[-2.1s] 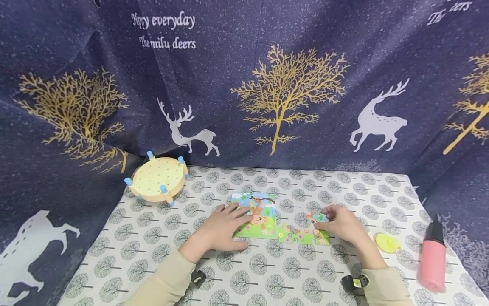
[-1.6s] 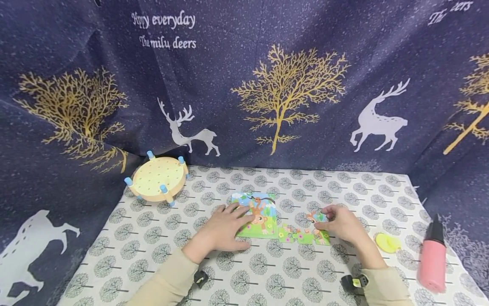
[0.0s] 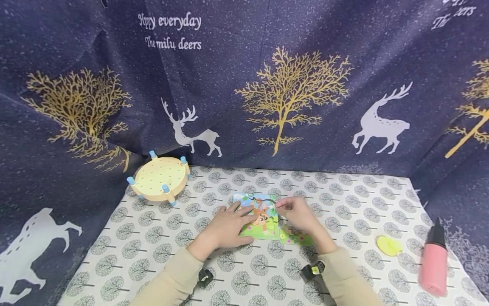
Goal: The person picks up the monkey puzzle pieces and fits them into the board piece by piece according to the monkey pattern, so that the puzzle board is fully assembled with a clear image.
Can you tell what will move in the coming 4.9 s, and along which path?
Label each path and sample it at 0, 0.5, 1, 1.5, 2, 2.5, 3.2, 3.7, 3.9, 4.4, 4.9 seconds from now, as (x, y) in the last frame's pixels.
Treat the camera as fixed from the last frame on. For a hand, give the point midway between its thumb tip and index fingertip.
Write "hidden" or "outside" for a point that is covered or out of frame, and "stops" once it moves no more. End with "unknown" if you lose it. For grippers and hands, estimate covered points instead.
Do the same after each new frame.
green puzzle piece with yellow flowers: (287, 235) (287, 235) (287, 235) (287, 235) (288, 235) (288, 235) (278, 229) (246, 227) (241, 226) stops
left hand: (256, 228) (256, 227) (258, 227) (262, 226) (261, 229) (245, 226) (237, 226) stops
right hand: (275, 210) (270, 211) (284, 215) (290, 234) (290, 240) (289, 239) (280, 228) (253, 224) (247, 224) (244, 224) (266, 218)

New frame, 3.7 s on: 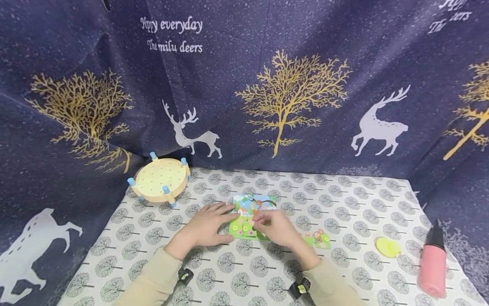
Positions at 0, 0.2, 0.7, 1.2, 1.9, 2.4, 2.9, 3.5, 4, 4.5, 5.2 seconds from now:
green puzzle piece with pink flower: (307, 239) (307, 239) (307, 239) (307, 239) (307, 239) (305, 238) (305, 239) (306, 240) (305, 240) (305, 241) (289, 228)
left hand: (236, 227) (236, 227) (237, 227) (239, 226) (241, 225) (240, 225) (242, 223) (245, 219) stops
right hand: (252, 225) (247, 225) (243, 225) (265, 219) (301, 235) (304, 243) (305, 243) (307, 244) (308, 242) (309, 240) (295, 227)

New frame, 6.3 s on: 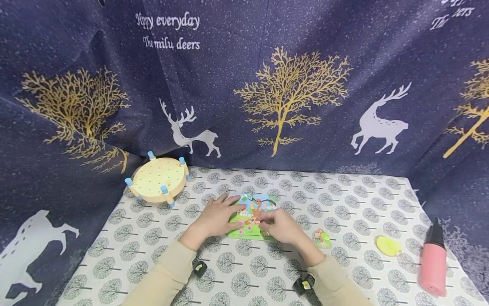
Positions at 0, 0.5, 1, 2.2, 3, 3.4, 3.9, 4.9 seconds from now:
green and orange puzzle piece: (323, 239) (323, 239) hidden (323, 239) (324, 240) (318, 236) (286, 227) (267, 226)
left hand: (244, 215) (245, 215) (248, 215) (259, 217) stops
right hand: (256, 224) (265, 224) (293, 221) (323, 244) (325, 243) (321, 233) (289, 226) (270, 225)

